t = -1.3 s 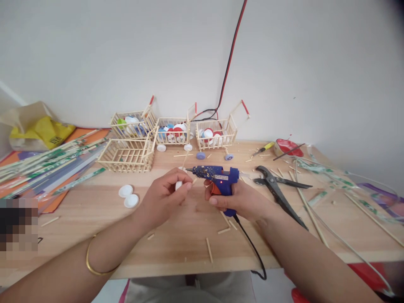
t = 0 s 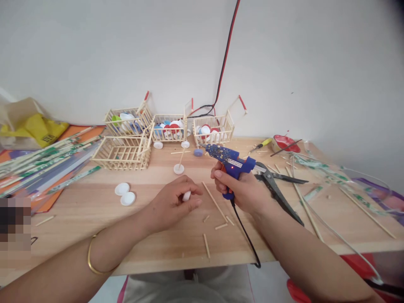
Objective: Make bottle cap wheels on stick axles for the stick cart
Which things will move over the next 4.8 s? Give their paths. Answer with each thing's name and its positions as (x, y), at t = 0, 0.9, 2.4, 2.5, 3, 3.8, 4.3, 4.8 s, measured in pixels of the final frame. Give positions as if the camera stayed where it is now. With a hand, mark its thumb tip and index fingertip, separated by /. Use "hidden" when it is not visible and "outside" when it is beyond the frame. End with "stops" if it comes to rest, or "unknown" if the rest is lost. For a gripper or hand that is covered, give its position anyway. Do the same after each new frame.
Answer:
blue hot glue gun: (232, 164) hidden (217, 182) (217, 182) (216, 181) (216, 183) stops
white bottle cap: (187, 196) (178, 174) (181, 173) (181, 173) (180, 173) (182, 174) stops
left hand: (200, 200)/(203, 197) (177, 168)/(188, 162) (177, 168)/(188, 166) (177, 168)/(188, 166) (178, 168)/(188, 166) (180, 171)/(189, 167) stops

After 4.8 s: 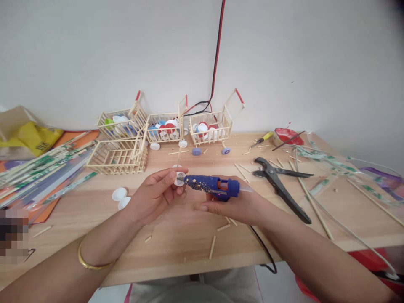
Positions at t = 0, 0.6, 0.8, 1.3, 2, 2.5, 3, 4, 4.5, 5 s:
blue hot glue gun: (213, 186) (212, 180) (212, 178) (209, 178) (212, 184) (211, 179) (213, 184) (212, 181) (211, 188) (212, 187)
left hand: (178, 175)/(187, 170) (182, 181)/(186, 168) (181, 183)/(184, 166) (179, 183)/(182, 170) (181, 181)/(185, 173) (180, 184)/(184, 172) (181, 183)/(186, 175) (181, 184)/(184, 173) (182, 179)/(188, 180) (178, 173)/(186, 179)

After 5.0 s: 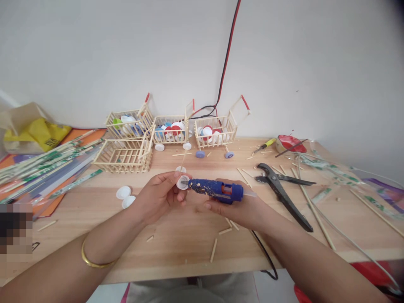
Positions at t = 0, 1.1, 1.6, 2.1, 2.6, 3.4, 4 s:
blue hot glue gun: (217, 190) (219, 189) (219, 188) (218, 183) (211, 183) (216, 193) (225, 173)
white bottle cap: (183, 183) (183, 181) (184, 181) (183, 178) (180, 181) (180, 183) (177, 177)
left hand: (184, 175)/(191, 180) (182, 173)/(191, 175) (183, 175)/(191, 175) (188, 185)/(187, 171) (186, 190)/(188, 174) (180, 174)/(185, 180) (175, 170)/(187, 173)
right hand: (205, 205)/(211, 200) (206, 205)/(214, 200) (206, 203)/(212, 198) (205, 201)/(214, 205) (210, 190)/(217, 203) (206, 205)/(216, 201) (216, 185)/(224, 181)

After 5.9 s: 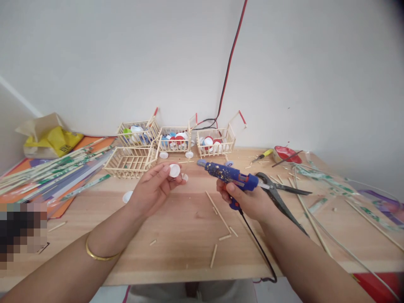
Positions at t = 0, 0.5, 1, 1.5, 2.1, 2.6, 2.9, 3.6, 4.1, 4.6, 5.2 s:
blue hot glue gun: (231, 176) (226, 188) (225, 188) (223, 189) (223, 189) (223, 190) (223, 190) (222, 190) (236, 180) (221, 187) (214, 196)
white bottle cap: (174, 170) (186, 179) (187, 180) (187, 180) (187, 181) (187, 181) (187, 181) (187, 181) (181, 174) (173, 167) (167, 164)
left hand: (174, 169)/(181, 168) (181, 177)/(189, 175) (183, 180)/(189, 175) (184, 181)/(190, 175) (184, 181)/(191, 175) (183, 182)/(190, 176) (184, 182)/(191, 176) (184, 182)/(190, 176) (177, 174)/(184, 172) (170, 168)/(174, 165) (164, 164)/(169, 163)
right hand: (225, 185)/(220, 189) (218, 205)/(218, 200) (215, 204)/(222, 202) (214, 204)/(221, 203) (214, 204)/(218, 202) (214, 204)/(216, 203) (214, 204)/(217, 203) (213, 204)/(220, 204) (219, 196)/(228, 191) (224, 202)/(227, 189) (193, 158)/(184, 166)

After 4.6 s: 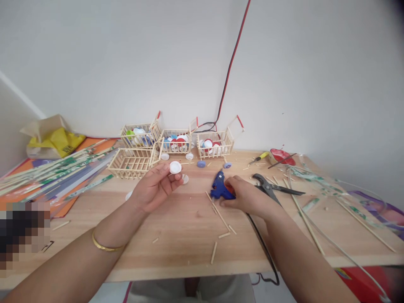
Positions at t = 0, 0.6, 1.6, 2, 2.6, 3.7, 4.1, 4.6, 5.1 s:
blue hot glue gun: (220, 187) (215, 195) (215, 195) (215, 195) (215, 195) hidden hidden hidden hidden
white bottle cap: (175, 167) (170, 165) (194, 189) (198, 195) stops
stick axle with a white cap wheel: (185, 179) (181, 178) (246, 164) (238, 171) (233, 172) (224, 171) (222, 170) stops
left hand: (173, 168)/(177, 166) (168, 165)/(172, 164) (191, 191)/(197, 182) (197, 202)/(201, 190) (197, 203)/(200, 191) (199, 204)/(201, 192) stops
right hand: (223, 202)/(226, 190) (194, 160)/(186, 167) (218, 180)/(215, 179) (213, 187)/(210, 187) (209, 189)/(205, 189) (206, 188)/(205, 191) stops

